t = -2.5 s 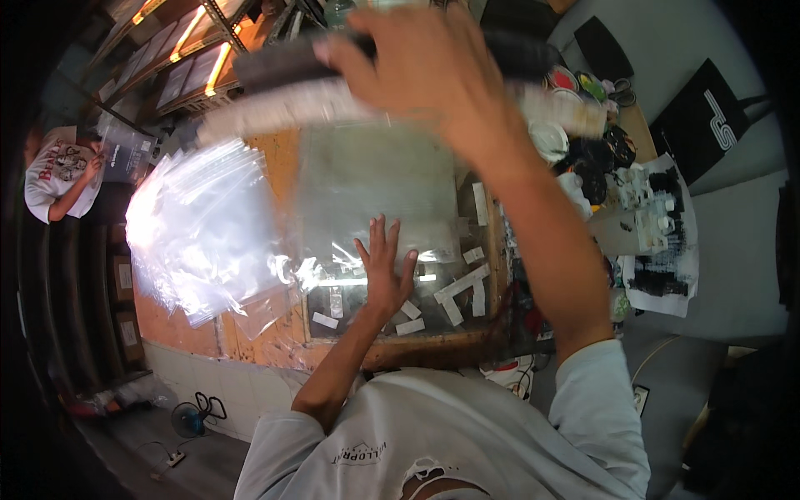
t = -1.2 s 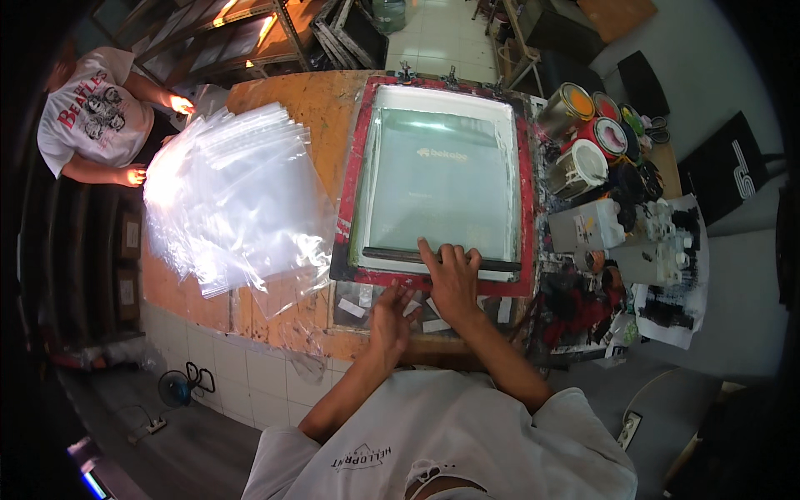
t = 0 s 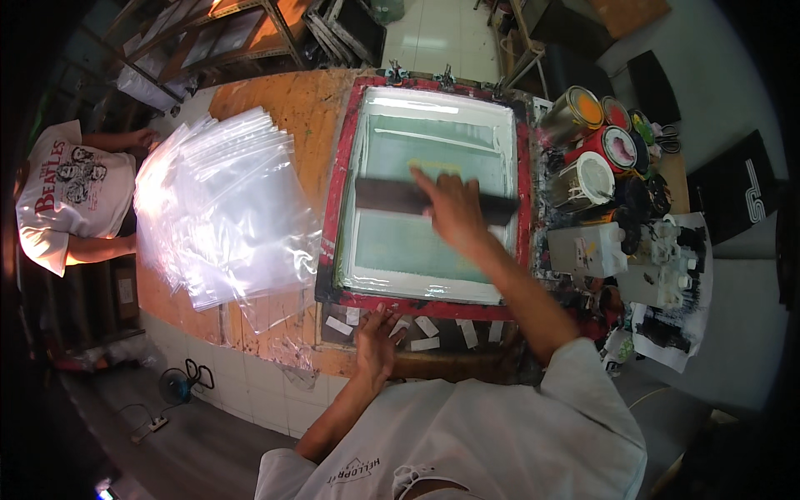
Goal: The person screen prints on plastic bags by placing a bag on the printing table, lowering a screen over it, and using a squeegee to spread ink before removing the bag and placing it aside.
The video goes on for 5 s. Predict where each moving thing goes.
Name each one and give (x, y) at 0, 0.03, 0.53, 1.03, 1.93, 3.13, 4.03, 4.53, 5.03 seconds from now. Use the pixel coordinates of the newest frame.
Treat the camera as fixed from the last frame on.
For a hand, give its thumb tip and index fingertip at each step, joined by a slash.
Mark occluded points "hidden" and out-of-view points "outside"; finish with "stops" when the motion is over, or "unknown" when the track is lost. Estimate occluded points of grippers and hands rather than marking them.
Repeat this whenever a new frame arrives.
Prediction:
red-framed printing screen: (428, 194) (428, 194) (437, 166) (419, 51) (459, 56) (444, 71) (434, 191) (430, 192) (427, 196)
long dark squeegee: (435, 201) (435, 217) (449, 224) outside outside hidden (433, 266) (428, 264) (441, 126)
clear plastic zip bag: hidden hidden hidden (425, 197) (201, 212) hidden hidden hidden hidden
clear plastic zip bag: hidden hidden hidden hidden (216, 243) (451, 209) hidden hidden hidden
left hand: (376, 307)/(383, 308) (376, 307)/(382, 308) (357, 285)/(358, 250) (383, 130)/(376, 121) (308, 240)/(290, 223) (437, 275)/(435, 247) (370, 299)/(384, 296) (381, 294)/(386, 291) (381, 304)/(384, 303)
right hand: (430, 209)/(414, 166) (432, 224)/(413, 182) (400, 225)/(426, 154) outside/(494, 30) outside outside/(435, 19) (421, 266)/(411, 231) (426, 266)/(406, 238) (432, 135)/(420, 100)

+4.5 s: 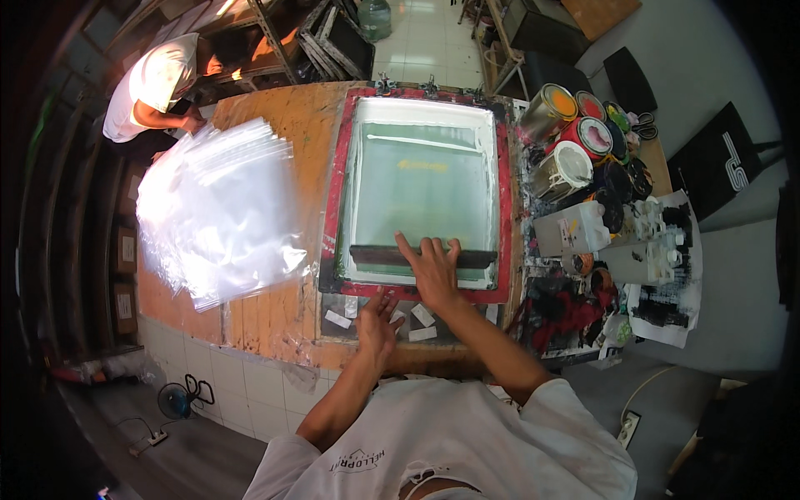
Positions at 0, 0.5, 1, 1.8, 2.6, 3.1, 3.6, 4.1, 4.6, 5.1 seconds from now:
red-framed printing screen: (420, 191) (418, 195) (421, 190) (400, 104) (451, 74) (429, 67) (422, 76) (436, 75) (437, 79) (422, 179)
long dark squeegee: (421, 256) (428, 130) (427, 252) (430, 26) (419, 9) (415, 19) (429, 24) (444, 31) (461, 38) (432, 236)
clear plastic zip bag: hidden hidden hidden (409, 192) (196, 232) (189, 217) hidden hidden hidden hidden
clear plastic zip bag: hidden hidden hidden hidden hidden (326, 213) (407, 191) (417, 195) (407, 190) hidden
left hand: (378, 288)/(382, 288) (378, 296)/(381, 298) (380, 293)/(374, 298) (367, 140)/(361, 130) (173, 237)/(170, 236) (381, 226)/(374, 202) (450, 231)/(445, 201) (435, 268)/(424, 237) (439, 265)/(428, 234) (368, 301)/(375, 288)
right hand: (420, 259)/(400, 231) (420, 139)/(407, 107) (422, 263)/(401, 222) (401, 18)/(435, 1) (435, 4)/outside (426, 18)/(452, 4) outside/(438, 28) (426, 1)/(436, 27) (419, 19)/(440, 33) (422, 234)/(411, 198)

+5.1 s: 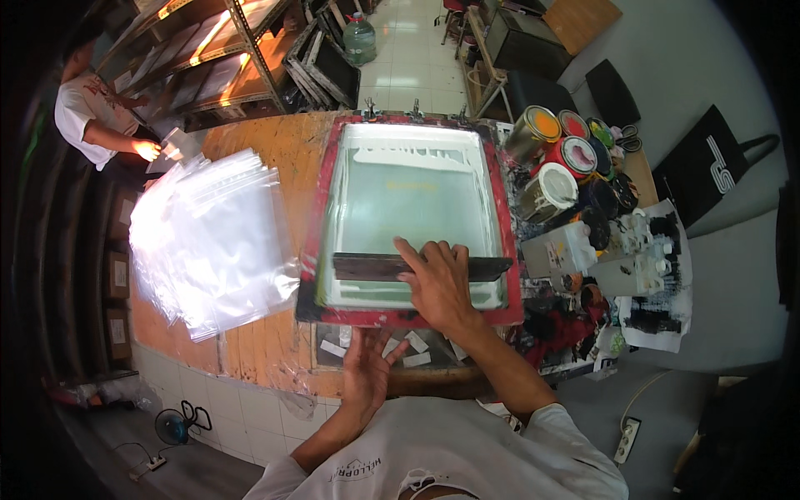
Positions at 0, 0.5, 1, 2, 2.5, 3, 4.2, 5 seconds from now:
red-framed printing screen: (410, 210) (407, 219) (409, 222) (408, 224) (412, 215) (400, 114) (396, 106) (442, 103)
long dark squeegee: (421, 267) (409, 146) (413, 299) (413, 163) (417, 285) hidden (394, 47) hidden
clear plastic zip bag: hidden hidden hidden hidden hidden (406, 224) (217, 254) hidden
left hand: (361, 331)/(367, 317) (368, 330)/(374, 332) (371, 324)/(378, 320) (368, 331)/(374, 326) (364, 323)/(361, 318) (355, 151)/(354, 147) (159, 276)/(151, 279) (451, 254)/(448, 226)
right hand: (411, 266)/(399, 231) (410, 153)/(389, 129) (414, 301)/(388, 271) (405, 175)/(394, 143) (392, 295)/(384, 254) (382, 83)/(421, 85) (403, 35)/(431, 32) (399, 24)/(417, 56)

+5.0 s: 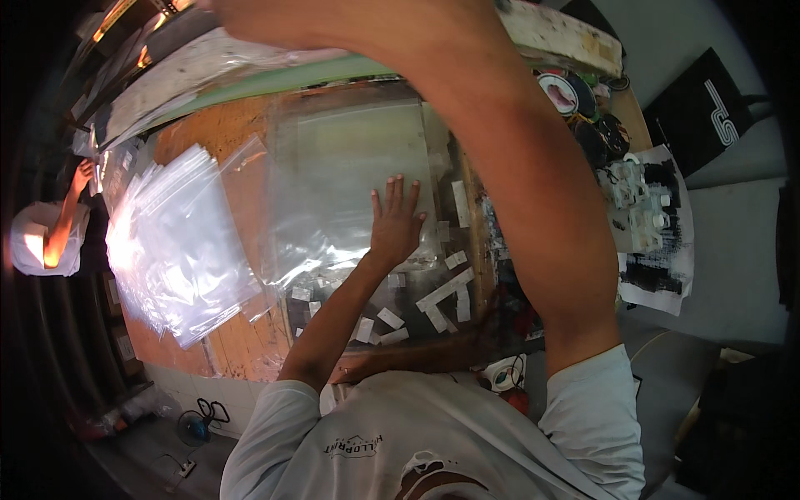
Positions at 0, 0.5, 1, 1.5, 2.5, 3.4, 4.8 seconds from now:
red-framed printing screen: (344, 60) (353, 64) (332, 79) (323, 184) (366, 188) (348, 184) (298, 74)
long dark squeegee: hidden hidden (295, 33) (343, 177) (369, 194) (371, 271) (268, 13)
clear plastic zip bag: (362, 187) (365, 193) (353, 202) (318, 278) hidden hidden (219, 247)
left hand: (421, 217)/(413, 186) (396, 262)/(382, 234) (337, 263)/(315, 242) (277, 286)/(259, 259) (340, 301)/(351, 297) (321, 310)/(322, 299) (155, 269)/(152, 270)
right hand: outside/(294, 12) (269, 3)/(300, 16) (232, 12)/(294, 35) (292, 185)/(310, 130) (368, 197)/(342, 173) (357, 284)/(333, 244) outside

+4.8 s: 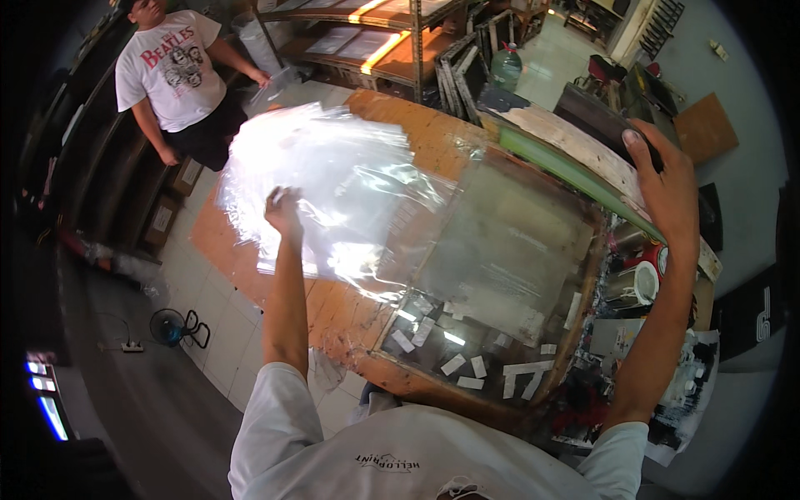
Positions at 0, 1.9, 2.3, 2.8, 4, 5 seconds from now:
red-framed printing screen: (575, 162) (606, 210) (526, 257) (513, 260) (513, 260) (548, 238)
long dark squeegee: (606, 125) (636, 183) (527, 292) (538, 202) (521, 248) (568, 259)
left hand: (286, 188)/(278, 186) (503, 327)/(508, 301) (445, 335)/(452, 335) (444, 344)/(446, 347) (446, 338)/(447, 336) (489, 305)/(506, 275)
right hand: (628, 131)/(633, 124) (616, 149)/(620, 163) (524, 295)/(524, 264) (537, 206)/(530, 179) (517, 248)/(515, 220) (547, 257)/(578, 221)

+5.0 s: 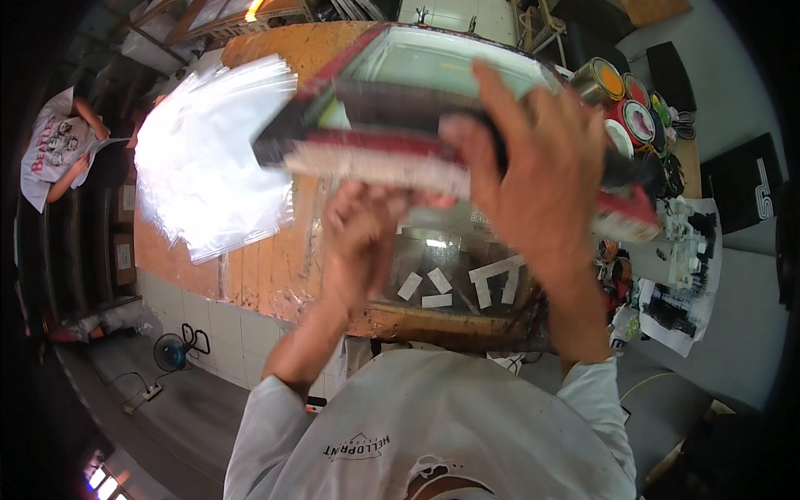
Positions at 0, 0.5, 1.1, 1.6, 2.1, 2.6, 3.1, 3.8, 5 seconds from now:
red-framed printing screen: (450, 106) (466, 51) (479, 5) (559, 48) (483, 12) (525, 10) (539, 24) (505, 26) (450, 150)
long dark squeegee: (481, 125) hidden hidden hidden outside hidden hidden outside (445, 225)
clear plastic zip bag: hidden (443, 159) (403, 138) (215, 156) hidden hidden hidden hidden hidden
clear plastic zip bag: hidden hidden hidden hidden (264, 178) (445, 145) (444, 149) (445, 150) hidden
left hand: (389, 219)/(402, 171) (396, 79)/(395, 67) (285, 99)/(282, 101) (195, 204)/(181, 204) (322, 188)/(303, 169) (485, 186)/(487, 159) (455, 230)/(442, 193) (444, 222)/(426, 183) (397, 247)/(401, 245)

